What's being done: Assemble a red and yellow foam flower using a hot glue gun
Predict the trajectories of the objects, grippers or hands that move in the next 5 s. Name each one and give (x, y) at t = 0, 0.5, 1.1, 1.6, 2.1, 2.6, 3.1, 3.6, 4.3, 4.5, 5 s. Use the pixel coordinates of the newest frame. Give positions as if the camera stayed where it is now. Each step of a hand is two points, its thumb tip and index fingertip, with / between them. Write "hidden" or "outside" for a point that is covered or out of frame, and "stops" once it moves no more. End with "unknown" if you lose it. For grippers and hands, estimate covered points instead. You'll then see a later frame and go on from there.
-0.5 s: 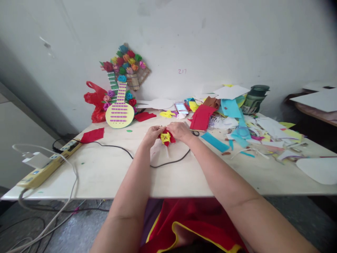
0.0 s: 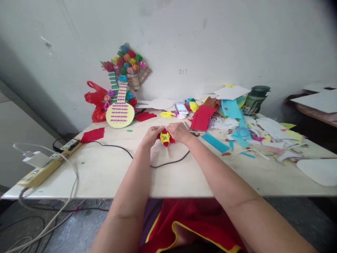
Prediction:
left hand: (167, 127)/(164, 132) (167, 128)/(165, 132) (167, 129)/(166, 132) (166, 131)/(165, 131) (166, 129)/(165, 131) (165, 130)/(164, 133) (166, 132)/(165, 133) (164, 130)/(163, 132) (165, 129)/(166, 128) (163, 125)/(164, 127) (161, 123)/(164, 127)

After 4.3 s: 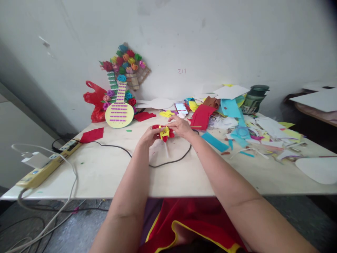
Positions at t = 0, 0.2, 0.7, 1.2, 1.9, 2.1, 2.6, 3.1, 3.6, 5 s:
left hand: (165, 129)/(165, 128) (162, 125)/(164, 127) (160, 123)/(163, 127) (162, 124)/(164, 127) (166, 131)/(164, 127) (166, 130)/(164, 125) (161, 122)/(164, 126) (161, 125)/(164, 126) (163, 126)/(164, 128) (159, 122)/(161, 126)

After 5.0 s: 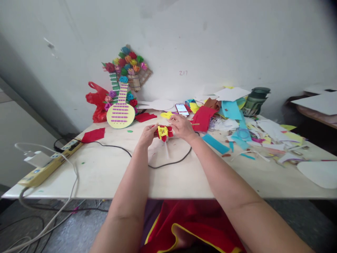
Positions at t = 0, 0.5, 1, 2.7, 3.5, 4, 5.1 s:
red and yellow foam flower: (163, 131) (154, 126) (155, 126) (160, 129) (149, 124) (161, 130) (162, 130)
thin wooden stick: (178, 124) (161, 118) (162, 118) (167, 122) (156, 113) (175, 125) (178, 125)
white hot glue gun: (165, 141) (166, 136) (182, 121) (176, 121) (168, 135) (166, 139) (166, 139)
left hand: (160, 123)/(162, 127) (148, 118)/(152, 122) (149, 119)/(152, 124) (156, 120)/(158, 123) (139, 118)/(144, 122) (157, 121)/(160, 124) (163, 130)/(162, 127)
right hand: (171, 124)/(167, 123) (174, 140)/(169, 133) (180, 130)/(182, 128) (174, 126)/(176, 123) (174, 138)/(169, 131) (170, 126)/(167, 121) (171, 126)/(170, 124)

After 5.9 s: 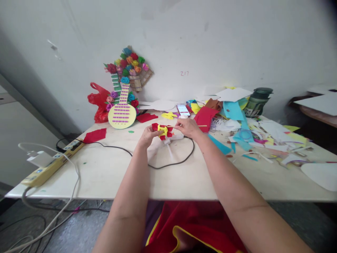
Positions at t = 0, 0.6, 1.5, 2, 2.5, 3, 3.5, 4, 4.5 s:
red and yellow foam flower: (163, 131) (163, 131) (161, 129) (160, 125) (167, 126) (168, 136) (170, 139) (166, 135) (165, 136)
thin wooden stick: (185, 126) (187, 126) (191, 125) (184, 125) (183, 124) (180, 127) (178, 128) (181, 124) (181, 124)
left hand: (163, 132)/(163, 128) (164, 132)/(163, 129) (162, 130)/(160, 127) (161, 126)/(159, 123) (164, 127)/(165, 121) (168, 130)/(166, 131) (170, 131)/(169, 132) (166, 130)/(164, 131) (165, 129)/(163, 130)

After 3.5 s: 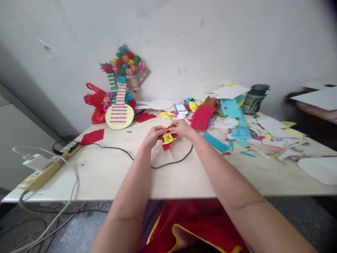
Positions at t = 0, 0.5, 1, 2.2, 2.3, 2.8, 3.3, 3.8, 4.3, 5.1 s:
red and yellow foam flower: (168, 138) (165, 135) (163, 135) (164, 136) (164, 136) (162, 137) (163, 135) stops
left hand: (168, 130)/(167, 131) (164, 129)/(162, 130) (163, 128)/(161, 130) (166, 130)/(165, 130) (166, 130)/(165, 130) (164, 129)/(164, 127) (163, 129)/(163, 128) (163, 128)/(162, 127) (160, 128)/(157, 125) (161, 129)/(160, 127)
right hand: (169, 130)/(170, 129) (169, 121)/(172, 126) (172, 122)/(173, 126) (169, 128)/(165, 126) stops

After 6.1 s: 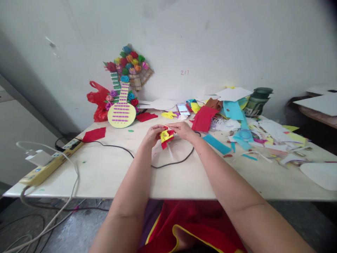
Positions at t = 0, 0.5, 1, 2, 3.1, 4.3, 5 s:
right hand: (170, 128)/(164, 125) (170, 129)/(164, 127) (172, 129)/(165, 127) (169, 129)/(167, 129) (170, 129)/(168, 129) stops

